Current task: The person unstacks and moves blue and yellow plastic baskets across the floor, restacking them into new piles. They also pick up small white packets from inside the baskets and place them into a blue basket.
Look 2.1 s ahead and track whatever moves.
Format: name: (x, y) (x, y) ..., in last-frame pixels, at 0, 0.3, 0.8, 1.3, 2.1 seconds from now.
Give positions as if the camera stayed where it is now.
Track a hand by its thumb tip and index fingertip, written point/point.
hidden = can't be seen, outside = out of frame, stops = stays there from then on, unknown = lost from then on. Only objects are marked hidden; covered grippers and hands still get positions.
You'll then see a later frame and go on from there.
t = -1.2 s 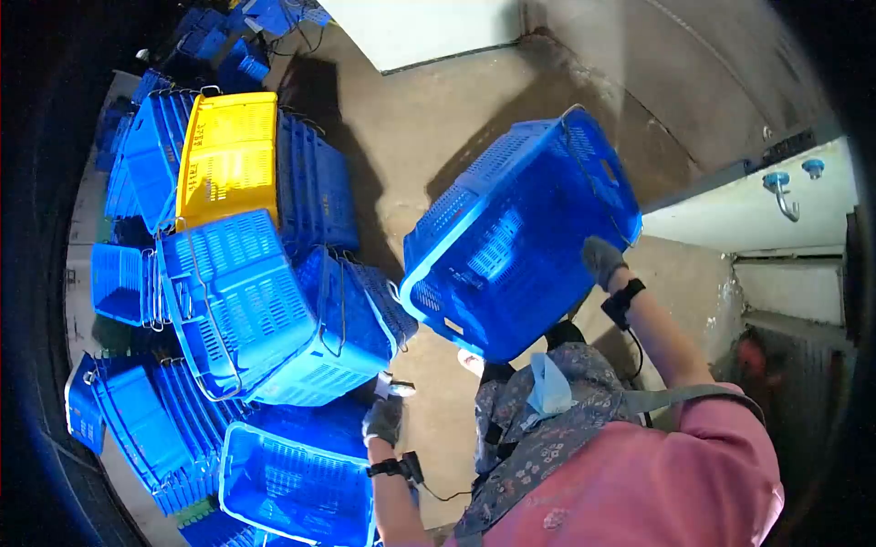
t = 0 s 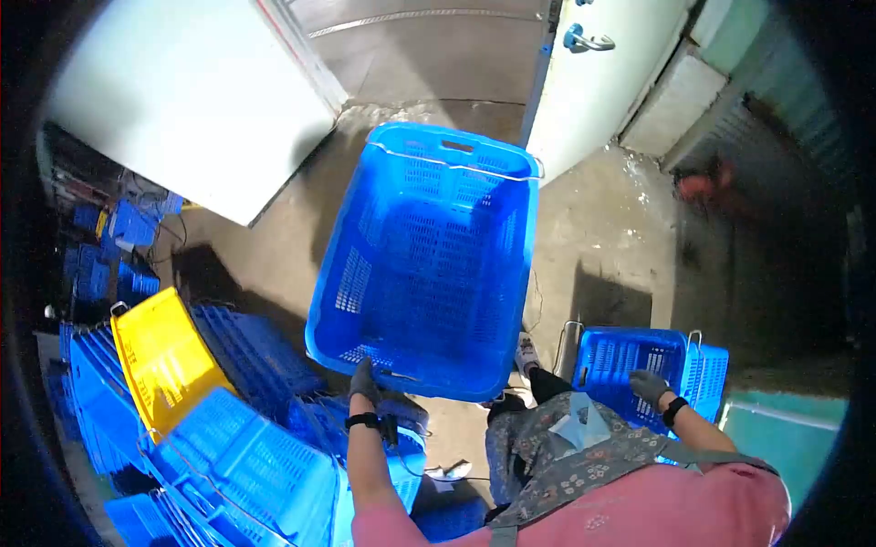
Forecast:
large blue plastic basket with wire handles: (428, 263) (434, 273) (432, 290) stops
left hand: (367, 358)/(380, 361) (395, 357)/(387, 374) (416, 455)/(414, 455) (420, 498)/(426, 497) (400, 442)/(405, 445)
right hand: (630, 383)/(631, 376) (638, 374)/(637, 368) (623, 360)/(623, 350) (603, 381)/(603, 378) (606, 359)/(606, 354)

